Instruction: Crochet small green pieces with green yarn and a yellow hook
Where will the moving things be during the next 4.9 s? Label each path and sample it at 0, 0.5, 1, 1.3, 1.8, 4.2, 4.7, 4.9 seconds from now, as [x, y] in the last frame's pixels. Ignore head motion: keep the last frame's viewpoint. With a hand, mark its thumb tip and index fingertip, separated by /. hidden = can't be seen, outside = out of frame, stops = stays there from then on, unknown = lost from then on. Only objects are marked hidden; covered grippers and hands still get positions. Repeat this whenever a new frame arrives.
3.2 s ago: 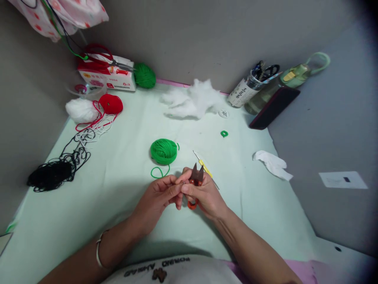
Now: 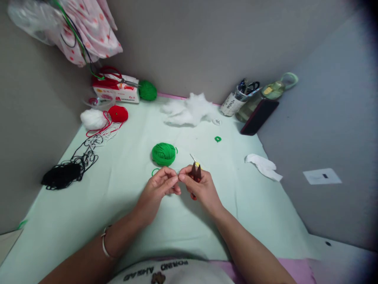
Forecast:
orange-handled thread snips: [196, 175] [198, 190] [205, 180] [201, 178] [233, 119] [235, 140] stops
green yarn ball: [164, 154] [164, 154] [164, 154] [164, 154] [164, 154] [164, 154] [169, 154] [157, 145]
small metal key ring: [178, 176] [185, 185] [185, 183] [185, 183] [219, 122] hidden hidden hidden
green yarn strand: [155, 171] [155, 171] [155, 171] [155, 171] [155, 171] [155, 171] [175, 165] [188, 161]
left hand: [178, 177]/[175, 181] [190, 185]/[183, 190] [183, 181]/[181, 188] [186, 181]/[182, 189] [191, 184]/[185, 189] [148, 185]/[152, 169] [169, 151]/[166, 141] [150, 137]/[154, 138]
right hand: [178, 175]/[180, 179] [188, 187]/[187, 190] [190, 176]/[186, 181] [185, 183]/[187, 185] [222, 114]/[224, 113] [200, 202]/[194, 209] [169, 170]/[171, 169] [194, 162]/[190, 169]

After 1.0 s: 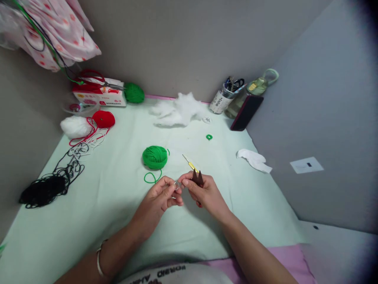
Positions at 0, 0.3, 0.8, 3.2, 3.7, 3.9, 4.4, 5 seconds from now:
orange-handled thread snips: [198, 180] [194, 178] [223, 116] [226, 137] stops
green yarn ball: [155, 157] [155, 157] [155, 157] [155, 157] [161, 156] [147, 148] [136, 145] [128, 117]
small metal key ring: [178, 185] [177, 185] [209, 120] hidden hidden hidden hidden hidden
green yarn strand: [151, 177] [151, 177] [151, 177] [151, 177] [169, 168] [180, 162] [233, 147] [205, 177]
left hand: [176, 183]/[174, 191] [178, 183]/[175, 191] [183, 186]/[178, 191] [139, 191]/[143, 174] [159, 154]/[156, 143] [139, 141]/[143, 141] [132, 138]/[133, 138] [155, 133]/[155, 123]
right hand: [182, 178]/[179, 183] [178, 186]/[180, 187] [212, 112]/[213, 110] [193, 203]/[188, 210] [161, 173]/[164, 172] [185, 163]/[182, 170] [255, 147]/[247, 159] [208, 184]/[206, 199]

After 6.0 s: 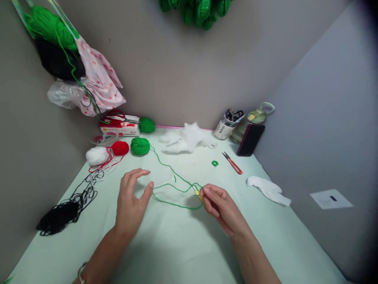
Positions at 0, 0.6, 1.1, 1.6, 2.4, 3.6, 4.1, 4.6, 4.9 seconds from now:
yellow crochet hook: [199, 196] [199, 196] [201, 197] [215, 182] [198, 195] [193, 206] [195, 193] [191, 198] [190, 203]
green yarn strand: [189, 207] [177, 205] [161, 199] [106, 184] [173, 207] [155, 195] [166, 200] [174, 201] [172, 204]
left hand: [153, 183]/[152, 180] [172, 208]/[175, 220] [157, 189]/[159, 188] [93, 173]/[94, 163] [183, 212]/[183, 215] [165, 196]/[163, 200] [165, 195]/[175, 193] [171, 200]/[181, 195] [173, 204]/[181, 201]
right hand: [202, 186]/[200, 198] [177, 213]/[181, 228] [209, 207]/[207, 203] [216, 186]/[213, 180] [193, 200]/[193, 201] [193, 207]/[186, 209] [189, 200]/[188, 205] [179, 205]/[182, 208] [176, 207]/[177, 209]

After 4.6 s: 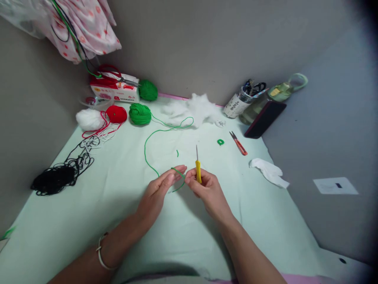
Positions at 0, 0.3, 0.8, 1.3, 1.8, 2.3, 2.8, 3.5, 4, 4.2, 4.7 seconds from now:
yellow crochet hook: [198, 173] [197, 177] [208, 166] [192, 180] [202, 172] [200, 175] [201, 173] [200, 175] [199, 172] [199, 172] [202, 171]
green yarn strand: [179, 174] [177, 177] [184, 176] [177, 177] [181, 173] [184, 175] [186, 176] [186, 176] [186, 181] stops
left hand: [175, 173]/[185, 169] [178, 177]/[186, 175] [180, 181]/[185, 186] [179, 178]/[181, 178] [172, 176]/[175, 176] [180, 181]/[180, 185] [183, 184]/[182, 183] [187, 186]/[186, 186] [184, 183]/[184, 189] [184, 184]/[184, 189] [186, 190]/[184, 195]
right hand: [184, 178]/[186, 182] [180, 180]/[181, 182] [196, 169]/[195, 170] [176, 190]/[179, 193] [185, 177]/[187, 178] [182, 180]/[185, 181] [185, 179]/[187, 180] [183, 179]/[186, 179] [185, 176]/[187, 179] stops

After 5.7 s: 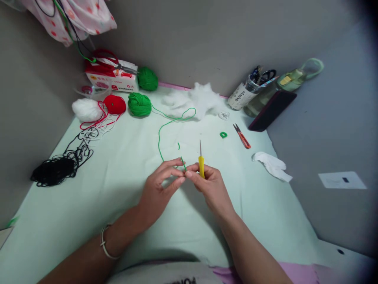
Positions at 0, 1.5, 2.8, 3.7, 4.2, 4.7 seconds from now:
yellow crochet hook: [201, 168] [201, 169] [212, 170] [205, 208] [205, 200] [211, 166]
green yarn strand: [184, 167] [182, 172] [182, 171] [178, 168] [182, 172] [182, 175]
left hand: [185, 177]/[185, 180] [184, 173]/[183, 172] [180, 170]/[178, 171] [178, 169]/[177, 171] [181, 172]/[181, 176] [181, 171]/[183, 175]
right hand: [185, 171]/[186, 173] [183, 176]/[188, 175] [207, 166]/[192, 178] [188, 188]/[180, 184] [189, 184]/[181, 181] [198, 165]/[193, 171]

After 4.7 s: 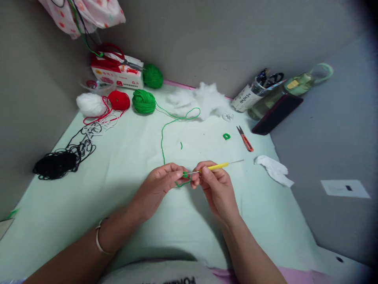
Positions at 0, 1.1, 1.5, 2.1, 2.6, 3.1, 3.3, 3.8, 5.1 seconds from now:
yellow crochet hook: [215, 167] [237, 172] [239, 178] [238, 179] [235, 180] [233, 183] [233, 182] [243, 185] [236, 177]
green yarn strand: [185, 175] [208, 178] [205, 180] [197, 175] [196, 173] [193, 172] [192, 171] [191, 171] [194, 175]
left hand: [184, 170]/[186, 175] [171, 162]/[196, 158] [166, 132]/[186, 173] [200, 183]/[200, 161] [197, 174]/[200, 159] [199, 178]/[198, 156] [199, 175]/[196, 155] [197, 174]/[196, 154] [202, 180]/[194, 155]
right hand: [202, 166]/[196, 171] [219, 170]/[212, 172] [219, 175]/[213, 176] [214, 175]/[208, 175] [213, 174]/[206, 175] [209, 177]/[202, 176] [208, 177]/[201, 175] [216, 178]/[211, 175] [214, 174]/[208, 173]

